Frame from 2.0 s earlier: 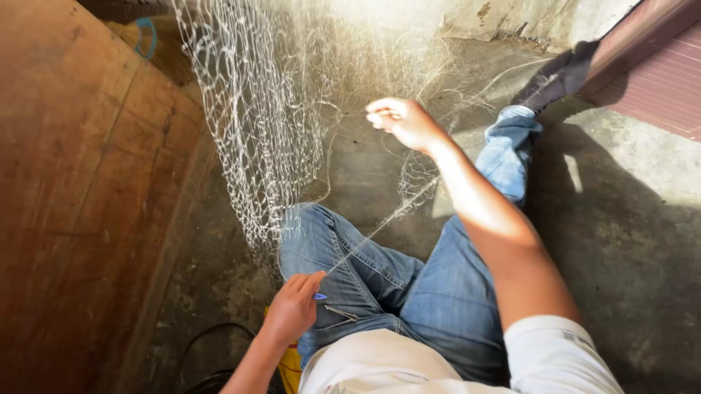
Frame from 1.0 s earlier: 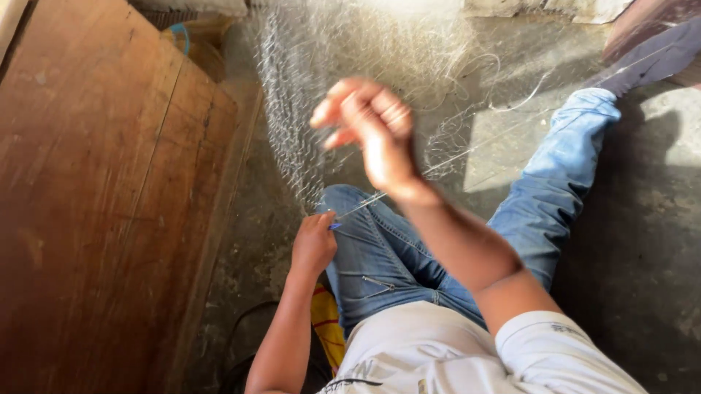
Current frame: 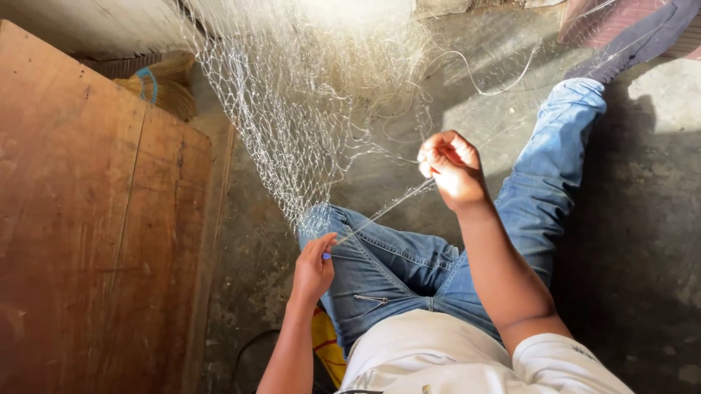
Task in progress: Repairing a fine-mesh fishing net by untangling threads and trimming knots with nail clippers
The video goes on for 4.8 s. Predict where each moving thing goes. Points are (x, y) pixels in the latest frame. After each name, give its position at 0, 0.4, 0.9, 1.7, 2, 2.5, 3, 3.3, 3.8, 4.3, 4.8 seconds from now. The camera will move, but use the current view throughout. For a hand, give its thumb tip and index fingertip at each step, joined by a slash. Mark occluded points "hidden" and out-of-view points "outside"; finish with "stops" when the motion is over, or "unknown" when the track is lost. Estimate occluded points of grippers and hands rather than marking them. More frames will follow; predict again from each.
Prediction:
white fine-mesh fishing net: (318, 93) (317, 93) (343, 86) (346, 72) (345, 58) (325, 65) (297, 78) (297, 97) (302, 80) (284, 95) (347, 74)
blue plastic netting needle: (326, 256) (337, 252) (374, 279) (355, 278) (330, 235) (258, 211) (172, 221) (160, 235) (151, 264) (198, 191) (231, 141)
left hand: (326, 252)/(337, 236) (334, 250)/(346, 232) (366, 279)/(387, 258) (357, 260)/(372, 246) (342, 216)/(352, 197) (289, 193)/(293, 199) (190, 200)/(195, 205) (196, 219)/(193, 214) (184, 246)/(190, 253) (118, 277)/(134, 299) (240, 130)/(246, 123)
right hand: (427, 150)/(430, 148) (544, 186)/(550, 175) (626, 135)/(608, 133) (609, 148)/(601, 145) (416, 219)/(407, 197) (381, 252)/(372, 208) (489, 202)/(502, 173) (573, 209)/(581, 196) outside (505, 81)/(501, 81) (569, 197)/(558, 188)

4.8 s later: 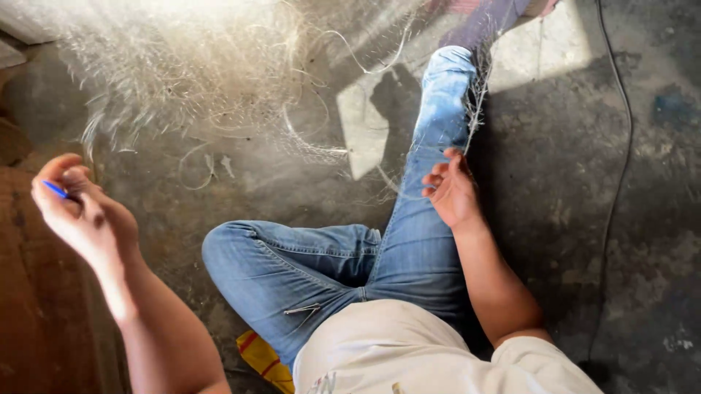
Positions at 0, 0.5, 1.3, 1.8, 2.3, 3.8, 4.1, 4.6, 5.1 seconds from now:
white fine-mesh fishing net: (208, 71) (228, 87) (237, 93) (265, 88) (257, 109) (265, 116) (268, 115) (254, 123) (260, 111)
blue plastic netting needle: (59, 192) (415, 141) (351, 141) (344, 129) (386, 161) (350, 141) (350, 141) (361, 152) (361, 114)
left hand: (67, 174)/(75, 162) (440, 152)/(438, 134) (386, 137)/(385, 140) (376, 126)/(381, 127) (426, 179)/(424, 152) (382, 134)/(383, 135) (385, 134)/(382, 139) (392, 140)/(396, 143) (406, 109)/(402, 108)
right hand: (457, 161)/(447, 154) (447, 182)/(435, 174) (450, 142)/(440, 142) (484, 147)/(477, 155) (470, 152)/(440, 138) (444, 149)/(441, 144) (459, 149)/(455, 143) (460, 160)/(461, 149) (452, 166)/(451, 158)

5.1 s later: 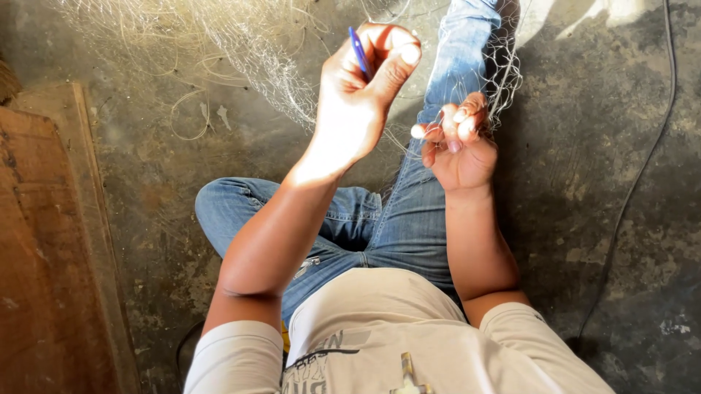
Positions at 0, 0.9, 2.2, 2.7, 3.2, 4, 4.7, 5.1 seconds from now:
white fine-mesh fishing net: (246, 49) (225, 66) (214, 79) (238, 82) (231, 68) (235, 54) (268, 70) (265, 67)
blue plastic netting needle: (360, 57) (286, 106) (274, 116) (318, 100) (278, 85) (262, 116) (408, 136) (358, 108)
left hand: (414, 52)/(410, 51) (333, 102)/(332, 97) (313, 112)/(307, 82) (366, 93)/(365, 63) (323, 58)/(327, 41) (331, 118)/(327, 112) (429, 175)/(437, 108) (407, 131)/(395, 137)
right hand: (464, 128)/(464, 119) (427, 123)/(430, 120) (443, 134)/(441, 116) (450, 141)/(456, 132) (528, 116)/(532, 89) (518, 89)/(518, 74) (495, 118)/(499, 87) (499, 121)/(493, 103)

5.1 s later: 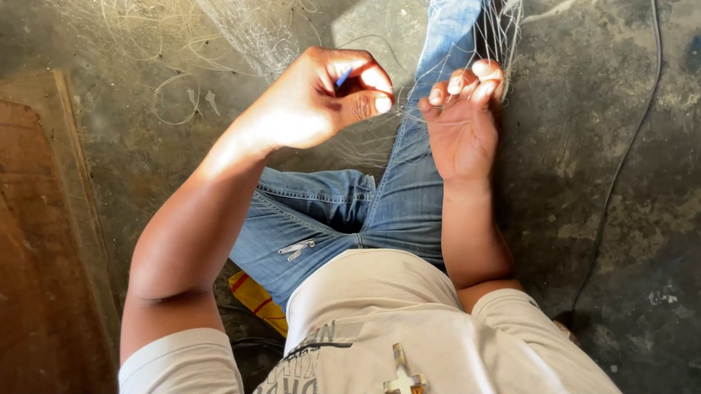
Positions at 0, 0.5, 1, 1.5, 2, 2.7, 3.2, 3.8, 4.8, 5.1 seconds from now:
white fine-mesh fishing net: (246, 38) (231, 45) (252, 53) (253, 52) (241, 55) (242, 60) (242, 63) (244, 69) (235, 69) (260, 90)
blue plastic netting needle: (343, 78) (330, 43) (365, 82) (363, 87) (350, 81) (350, 94) (349, 100) (346, 95) (269, 104) (264, 219)
left hand: (392, 100)/(381, 107) (384, 56)/(378, 66) (404, 88)/(402, 90) (406, 93)/(393, 104) (394, 91)/(388, 102) (394, 109)/(393, 97) (400, 96)/(392, 102) (388, 88)/(391, 93) (302, 87)/(311, 68) (268, 221)/(274, 199)
right hand: (484, 91)/(478, 74) (481, 90)/(471, 90) (484, 92)/(477, 93) (489, 100)/(485, 99) (470, 104)/(460, 110) (420, 102)/(451, 120) (415, 98)/(446, 122) (414, 116)/(445, 123) (409, 114)/(441, 122) (404, 111)/(434, 120)

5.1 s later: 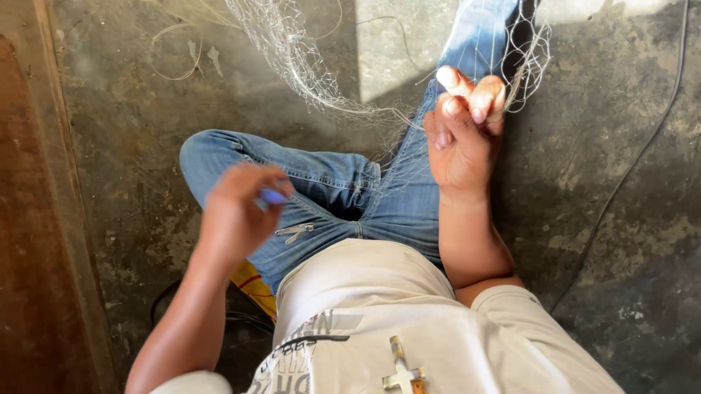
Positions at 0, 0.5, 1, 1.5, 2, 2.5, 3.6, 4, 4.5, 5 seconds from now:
white fine-mesh fishing net: (290, 55) (300, 54) (290, 52) (280, 36) (284, 43) (280, 46) (279, 44) (277, 38) (274, 51) (265, 56)
blue plastic netting needle: (272, 197) (297, 244) (304, 218) (320, 154) (371, 137) (370, 149) (369, 153) (340, 144) (318, 149) (321, 126)
silver nail clippers: (295, 231) (294, 228) (316, 193) (373, 100) (404, 94) (391, 95) (392, 102) (365, 89) (359, 110) (369, 98)
left hand: (275, 200)/(285, 177) (293, 241)/(292, 235) (270, 220)/(273, 217) (343, 121)/(356, 84) (392, 119)/(395, 80) (383, 117)/(386, 84) (381, 114)/(389, 93) (352, 106)/(358, 79) (357, 130)/(356, 110) (364, 117)/(370, 106)
right hand: (447, 103)/(476, 117) (443, 92)/(477, 113) (441, 98)/(474, 117) (449, 109)/(480, 121) (447, 107)/(475, 118) (440, 108)/(470, 120) (437, 111)/(466, 121) (440, 107)/(466, 119) (430, 109)/(472, 118) (414, 119)/(455, 116)

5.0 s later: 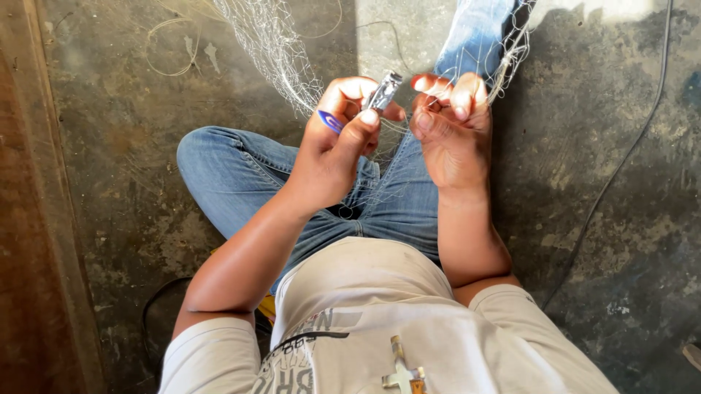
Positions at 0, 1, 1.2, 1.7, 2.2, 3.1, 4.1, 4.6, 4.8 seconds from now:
white fine-mesh fishing net: (274, 53) (280, 52) (277, 49) (283, 49) (291, 51) (307, 59) (308, 61) (302, 63) (302, 63)
blue plastic netting needle: (332, 123) (346, 122) (333, 122) (338, 133) (346, 167) (341, 138) (347, 141) (352, 157) (356, 159)
silver nail clippers: (380, 95) (399, 96) (384, 97) (372, 97) (371, 122) (388, 141) (395, 144) (397, 144) (400, 144)
left hand: (375, 114)/(380, 104) (391, 117)/(397, 100) (379, 115)/(385, 98) (373, 116)/(374, 98) (365, 139)/(365, 115) (378, 133)/(397, 132) (387, 141)/(400, 138) (393, 152)/(401, 145) (395, 152)/(403, 150)
right hand: (422, 118)/(461, 115) (426, 104)/(453, 116) (425, 98)/(459, 116) (427, 108)/(468, 118) (433, 101)/(469, 116) (439, 105)/(472, 117) (435, 109)/(467, 121) (434, 120)/(458, 121) (425, 127)/(458, 124)

